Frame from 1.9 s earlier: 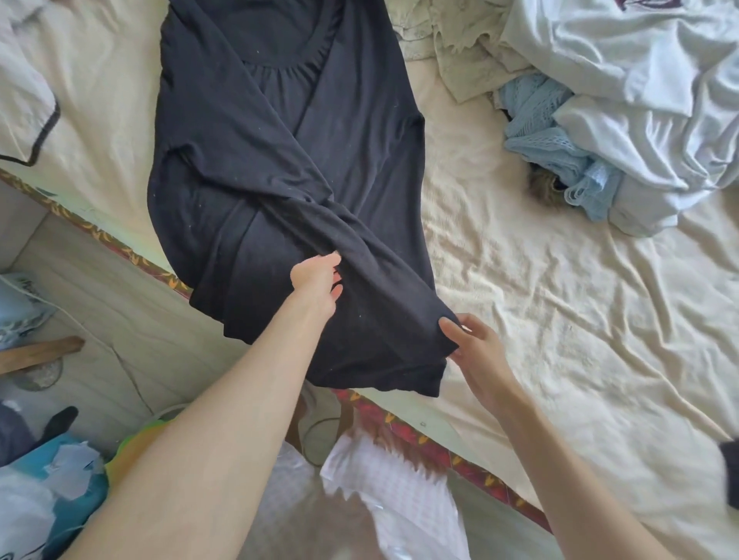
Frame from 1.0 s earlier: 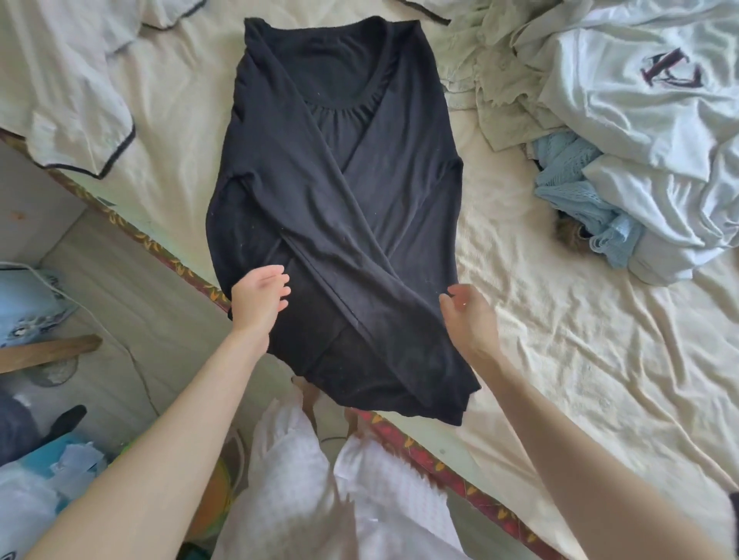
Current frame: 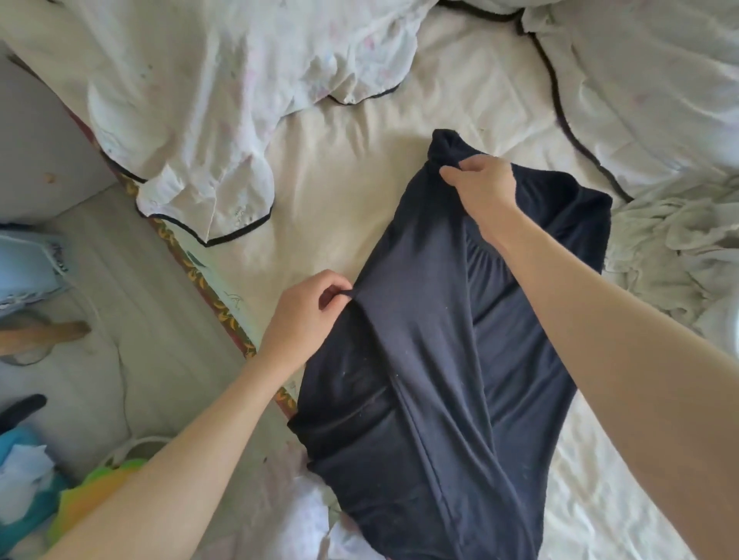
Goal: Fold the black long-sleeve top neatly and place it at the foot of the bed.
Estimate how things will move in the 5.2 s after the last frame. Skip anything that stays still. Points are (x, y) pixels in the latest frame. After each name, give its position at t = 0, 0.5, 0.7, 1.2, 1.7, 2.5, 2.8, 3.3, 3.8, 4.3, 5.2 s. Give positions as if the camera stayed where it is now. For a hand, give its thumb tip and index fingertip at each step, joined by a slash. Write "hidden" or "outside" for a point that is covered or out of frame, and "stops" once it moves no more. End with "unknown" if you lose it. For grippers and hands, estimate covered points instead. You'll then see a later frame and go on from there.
black long-sleeve top: (450, 352) (437, 341) (436, 338) (446, 346) (449, 365) (455, 384) (457, 384) (445, 384) (443, 386) (443, 398) (455, 463)
left hand: (344, 290)/(347, 285) (316, 277)/(321, 277) (342, 267)/(336, 271) (329, 296)/(313, 286) (425, 475)/(423, 483) (437, 545)/(439, 543) (320, 475)/(307, 445) (325, 404)/(318, 389) (277, 468)/(280, 483) (293, 523)/(293, 504) outside
right hand: (445, 169)/(461, 176) (394, 134)/(398, 146) (414, 174)/(417, 184) (467, 272)/(465, 270) (505, 471)/(532, 503) (538, 551)/(529, 556) (490, 540)/(501, 499) (446, 516)/(463, 480) outside/(526, 541) outside outside

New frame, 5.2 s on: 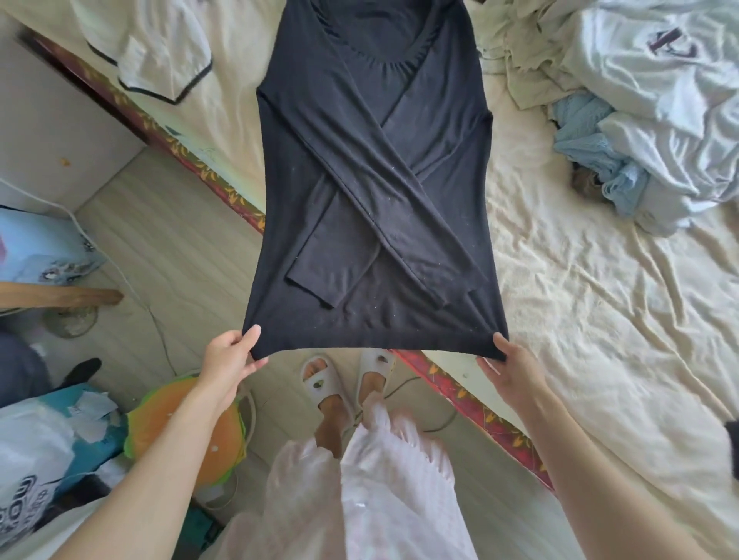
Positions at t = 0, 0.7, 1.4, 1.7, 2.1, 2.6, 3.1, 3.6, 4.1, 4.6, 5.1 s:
black long-sleeve top: (375, 167) (381, 97) (380, 56) (381, 59) (381, 59) (377, 68) (383, 78) (385, 163) (401, 148) (460, 156) (461, 177)
left hand: (257, 326)/(263, 336) (237, 98)/(235, 98) outside outside (318, 29)/(314, 4) (277, 128)/(265, 132) (252, 146)/(254, 149) (257, 222)/(257, 222) (308, 173)/(301, 171) (480, 229)/(481, 212) (407, 261)/(424, 247)
right hand: (489, 337)/(489, 338) (536, 154)/(532, 148) outside outside (446, 39)/(451, 9) (478, 146)/(475, 157) (499, 169)/(500, 167) (499, 251)/(504, 249) (407, 240)/(395, 225) (516, 209)/(494, 223) (514, 255)/(510, 255)

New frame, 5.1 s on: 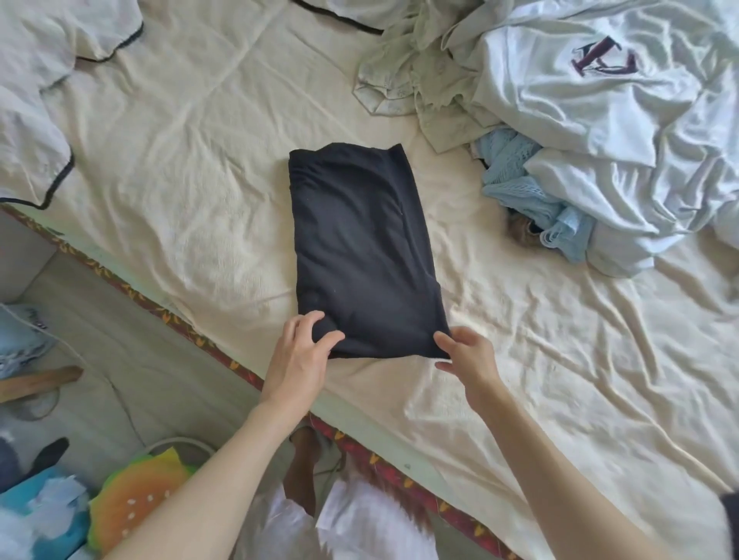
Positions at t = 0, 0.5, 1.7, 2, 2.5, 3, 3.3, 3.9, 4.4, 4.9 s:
black long-sleeve top: (365, 254) (362, 253) (355, 255) (354, 256) (361, 295) (481, 502) outside outside outside outside
left hand: (314, 359)/(332, 339) (328, 322)/(317, 321) (301, 226)/(282, 231) (309, 225)/(299, 233) (317, 263)/(302, 254) (454, 438)/(442, 405) outside outside outside outside
right hand: (439, 334)/(434, 336) (416, 334)/(418, 333) (420, 231)/(424, 230) (393, 238)/(398, 239) (415, 281)/(418, 274) outside outside outside outside outside

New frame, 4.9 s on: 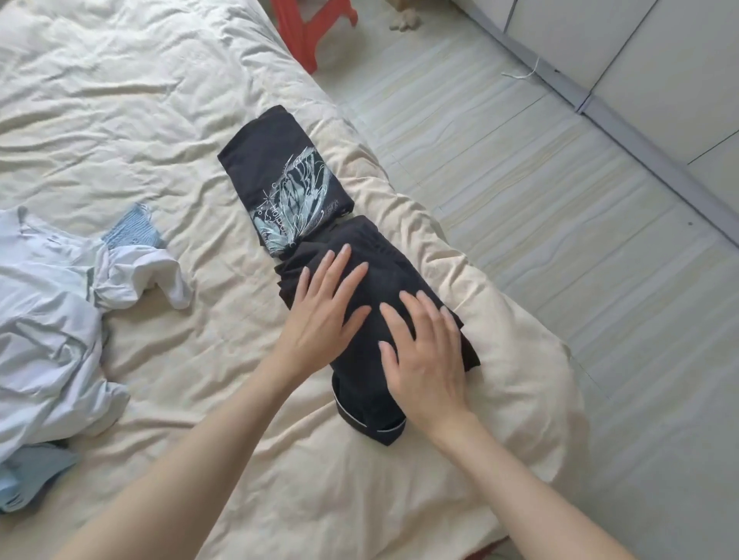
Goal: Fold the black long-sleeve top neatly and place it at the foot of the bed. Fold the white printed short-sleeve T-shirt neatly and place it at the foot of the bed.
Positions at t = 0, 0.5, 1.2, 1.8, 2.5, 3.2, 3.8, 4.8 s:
white printed T-shirt: (46, 364) (46, 364) (46, 364) (46, 364) outside hidden hidden hidden
left hand: (363, 305)/(358, 263) (319, 385)/(308, 338) outside outside outside unknown
right hand: (387, 341)/(390, 306) (374, 398)/(371, 344) outside/(11, 518) outside outside unknown

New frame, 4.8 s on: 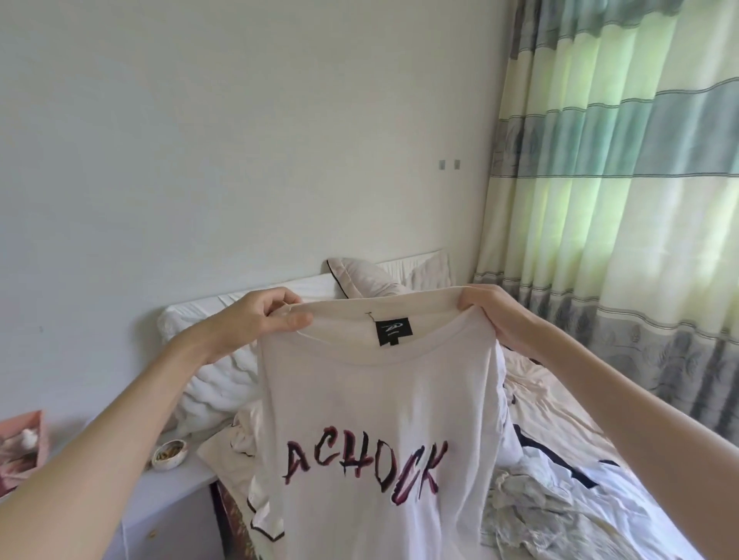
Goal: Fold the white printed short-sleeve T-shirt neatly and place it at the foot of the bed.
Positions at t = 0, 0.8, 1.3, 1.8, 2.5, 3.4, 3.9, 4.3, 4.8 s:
white printed T-shirt: (375, 456) (417, 444) (441, 435) (467, 538) outside outside outside outside (406, 556)
left hand: (314, 316)/(308, 318) (349, 275)/(321, 292) (337, 257)/(322, 274) (345, 365)/(329, 382) (339, 399)/(324, 415) (380, 443)/(368, 447) (359, 480)/(354, 475) (327, 501)/(316, 502) (300, 468)/(295, 468)
right hand: (454, 307)/(448, 303) (509, 283)/(522, 301) (536, 270)/(564, 295) (577, 361)/(572, 377) (664, 404)/(698, 455) (475, 450)/(487, 462) (447, 490)/(450, 481) (382, 556)/(386, 535) (353, 555)/(363, 535)

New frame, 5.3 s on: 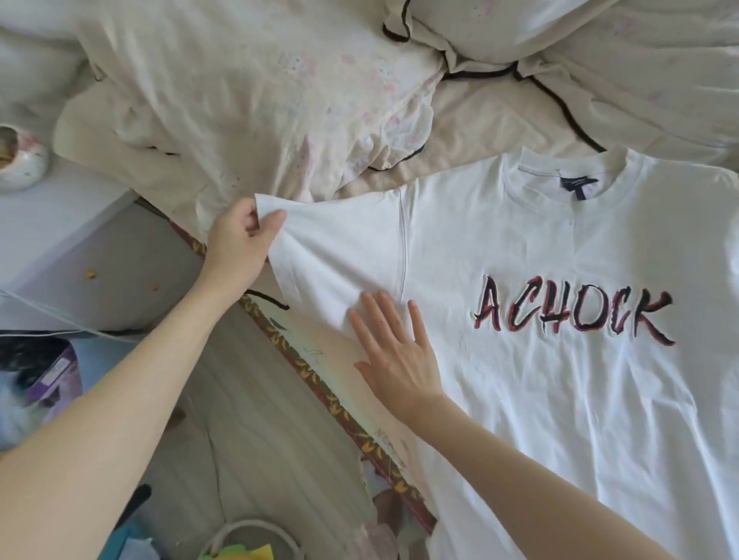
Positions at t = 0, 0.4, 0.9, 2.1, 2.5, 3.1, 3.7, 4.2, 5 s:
white printed T-shirt: (577, 364) (566, 365) (561, 368) (572, 354) (568, 359) (602, 421) (615, 431) (628, 448) (612, 462)
left hand: (278, 209)/(280, 212) (312, 304)/(311, 292) (299, 305)/(296, 317) (416, 333)/(412, 337) (411, 368)/(407, 372) (464, 468)/(473, 440) (470, 500)/(470, 483) outside/(509, 558) outside
right hand: (357, 360)/(353, 305) (366, 347)/(355, 301) (367, 340)/(369, 296) (399, 239)/(400, 206) (418, 292)/(421, 251) (466, 514)/(478, 479) (520, 467)/(532, 498) (529, 473)/(520, 499) (500, 543)/(485, 490)

